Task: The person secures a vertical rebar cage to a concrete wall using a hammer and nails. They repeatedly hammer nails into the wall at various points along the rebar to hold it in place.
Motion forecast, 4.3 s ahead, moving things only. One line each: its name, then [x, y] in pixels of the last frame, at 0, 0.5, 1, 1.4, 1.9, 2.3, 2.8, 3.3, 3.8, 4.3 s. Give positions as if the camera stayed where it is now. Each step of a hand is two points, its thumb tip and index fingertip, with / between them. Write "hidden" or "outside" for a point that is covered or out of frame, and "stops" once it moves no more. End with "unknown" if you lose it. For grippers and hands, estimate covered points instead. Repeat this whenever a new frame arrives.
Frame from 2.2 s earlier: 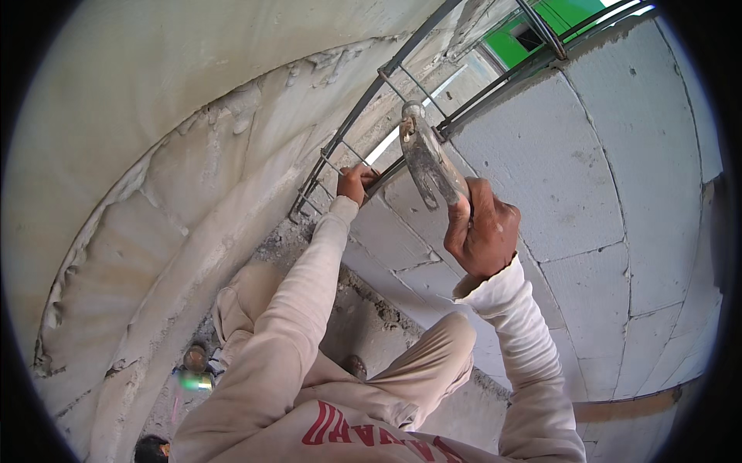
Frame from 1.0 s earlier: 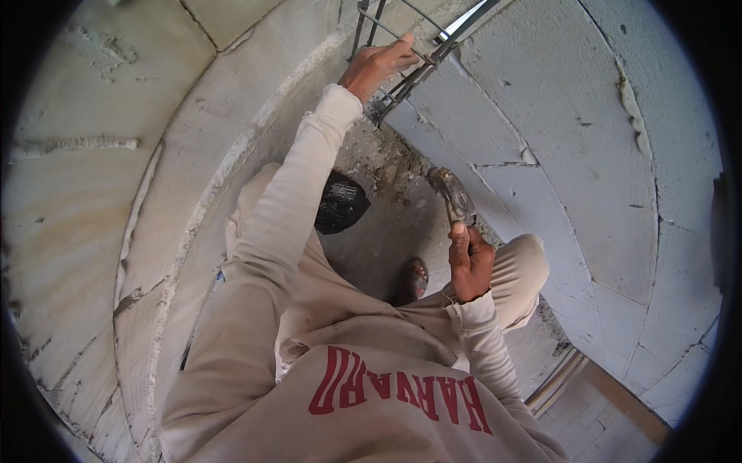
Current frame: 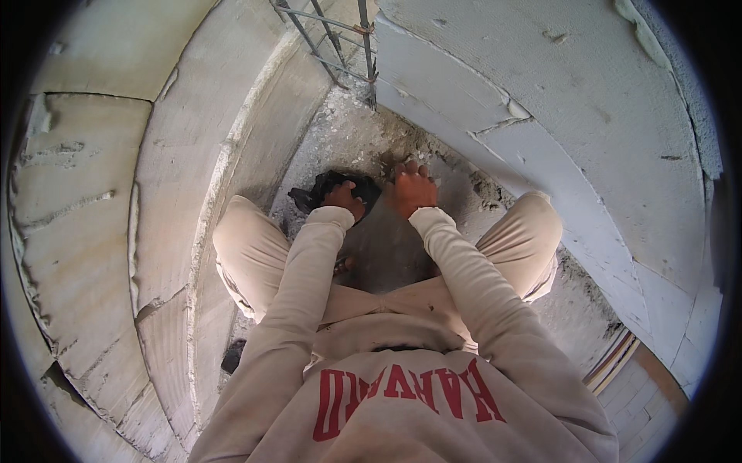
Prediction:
claw hammer with wooden handle: [401, 171] [411, 188] [409, 180] [371, 146] [331, 141] [354, 142] [372, 117] [400, 134] [406, 144] [413, 190]
black plastic bag: [336, 192] [336, 194] [355, 195] [342, 198] stops
left hand: [359, 200]/[349, 187] [365, 224]/[362, 215] [340, 189]/[329, 177] [281, 122]/[285, 109] [282, 97]/[286, 84] [283, 92]/[285, 83] [288, 89]/[289, 79] [298, 97]/[302, 90] [311, 117]/[320, 112] [327, 207]/[327, 205]
right hand: [397, 186]/[403, 169] [344, 194]/[340, 191] [408, 191]/[420, 177] [373, 161]/[380, 156] [336, 150]/[342, 149] [358, 151]/[367, 150] [378, 129]/[392, 134] [401, 140]/[412, 143] [407, 153]/[416, 156] [353, 204]/[352, 200]

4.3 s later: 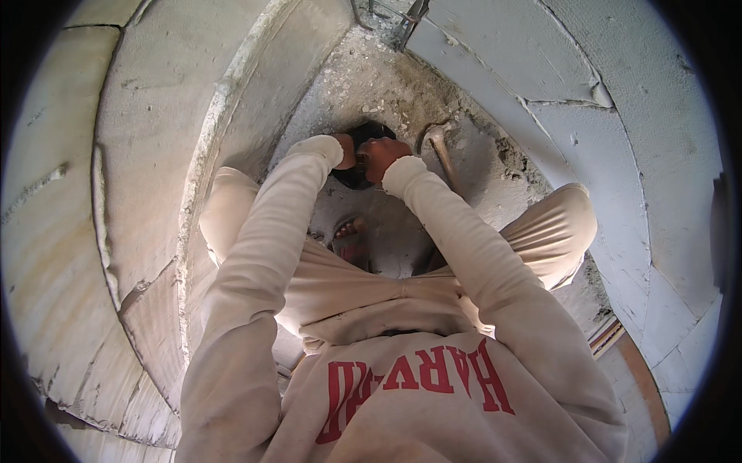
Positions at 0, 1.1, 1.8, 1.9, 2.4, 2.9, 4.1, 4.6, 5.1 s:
claw hammer with wooden handle: [442, 153] [444, 153] [432, 117] [432, 122] [401, 132] [440, 93] outside outside hidden
black plastic bag: [362, 154] [384, 149] [370, 174] stops
left hand: [340, 159]/[339, 157] [394, 137]/[388, 134] outside outside unknown
right hand: [373, 160]/[372, 155] [434, 176]/[459, 158] [424, 135]/[423, 135] [424, 143]/[420, 146] [393, 147]/[394, 143] [414, 117]/[410, 114] outside outside/[435, 0] unknown

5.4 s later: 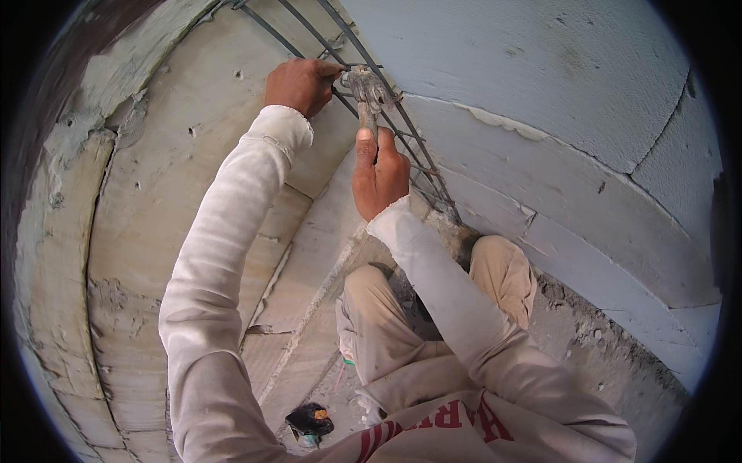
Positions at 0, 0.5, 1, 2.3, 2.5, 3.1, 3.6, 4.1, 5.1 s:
claw hammer with wooden handle: [366, 113] [363, 102] [364, 101] [363, 107] [386, 115] [385, 123] [373, 103] [369, 102] [375, 113]
left hand: [326, 79]/[339, 70] [330, 77]/[335, 74] [331, 84]/[335, 77] [326, 83]/[334, 76] [327, 81]/[335, 74] [300, 57]/[288, 61] [301, 45]/[291, 57] [301, 47]/[292, 56] [301, 42]/[295, 49]
right hand: [361, 134]/[364, 137] [353, 117]/[361, 123] [356, 119]/[363, 129] [351, 125]/[362, 133] [362, 129]/[370, 135] [361, 134]/[379, 119] [356, 119]/[370, 118] [357, 118]/[368, 125] [352, 124]/[368, 124]

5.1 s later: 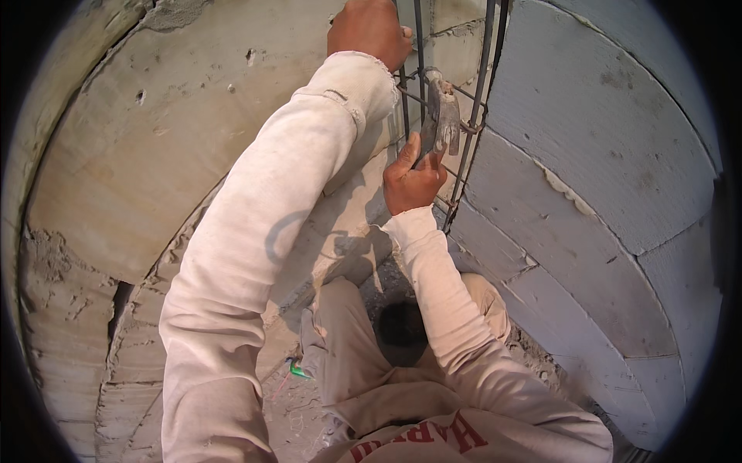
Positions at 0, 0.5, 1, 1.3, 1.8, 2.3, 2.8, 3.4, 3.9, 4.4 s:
claw hammer with wooden handle: [431, 132] [443, 129] [434, 112] [431, 119] [427, 265] [436, 297] [481, 308] [496, 315] [496, 315] [495, 308]
left hand: [395, 28]/[381, 31] [391, 30]/[377, 32] [389, 28]/[375, 28] [402, 31]/[378, 35] [402, 48]/[383, 54] [401, 64]/[389, 70] [402, 175]/[400, 176] [409, 324]/[402, 326] [408, 316]/[402, 314] [407, 318]/[402, 318]
right hand: [406, 134]/[416, 139] [416, 133]/[415, 144] [415, 122]/[416, 130] [412, 126]/[415, 137] [419, 279]/[426, 274] [429, 307]/[437, 304] [475, 317]/[467, 324] [491, 326]/[480, 332] [491, 326]/[486, 342] [489, 319]/[483, 335]

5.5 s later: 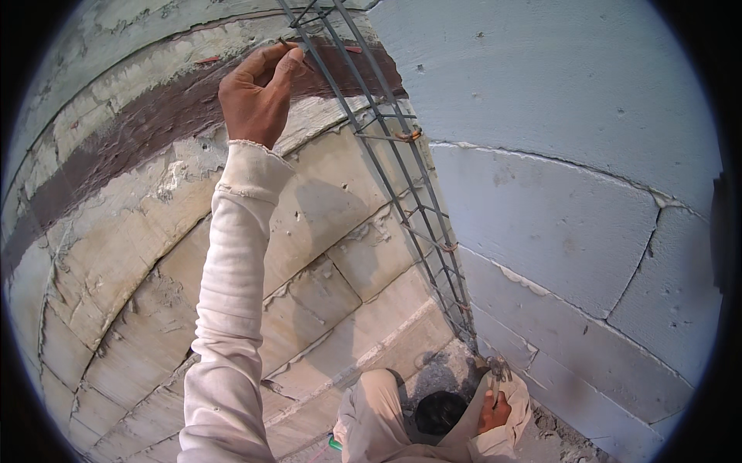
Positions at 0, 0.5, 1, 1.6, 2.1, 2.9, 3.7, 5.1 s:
claw hammer with wooden handle: [494, 384] [465, 378] [360, 55] outside outside [370, 11] hidden outside
steel nail: [296, 56] [293, 6] [314, 4] [314, 4] [314, 5] hidden hidden hidden
steel nail: hidden hidden hidden hidden hidden hidden [313, 24] outside
left hand: [299, 53]/[298, 49] [257, 26]/[257, 13] [306, 13]/[311, 8] [307, 12]/[311, 6] [304, 15]/[311, 6] [246, 28]/[245, 12] [303, 26]/[318, 24] outside
right hand: [489, 393]/[490, 400] [458, 389]/[462, 394] [357, 93]/[368, 91] outside/[332, 16] [309, 2]/[338, 21] [334, 41]/[361, 53] unknown

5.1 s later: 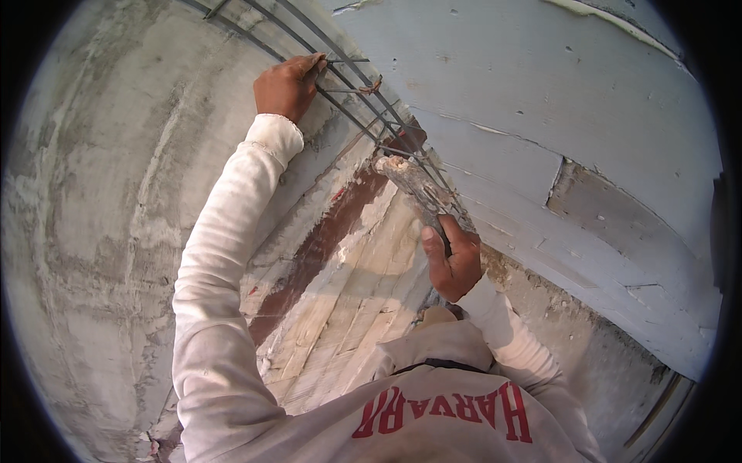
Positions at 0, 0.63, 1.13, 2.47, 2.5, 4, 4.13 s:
claw hammer with wooden handle: [432, 214] [369, 106] [368, 112] [367, 96] [372, 104] [359, 89] [344, 94]
left hand: [319, 64]/[320, 57] [307, 85]/[323, 74] [308, 82]/[325, 71] [283, 58]/[299, 49] stops
right hand: [427, 233]/[429, 229] [352, 125]/[362, 120] [350, 126]/[364, 131] [349, 118]/[361, 124] [350, 119]/[360, 125] [345, 109]/[360, 118] [343, 115]/[362, 117]

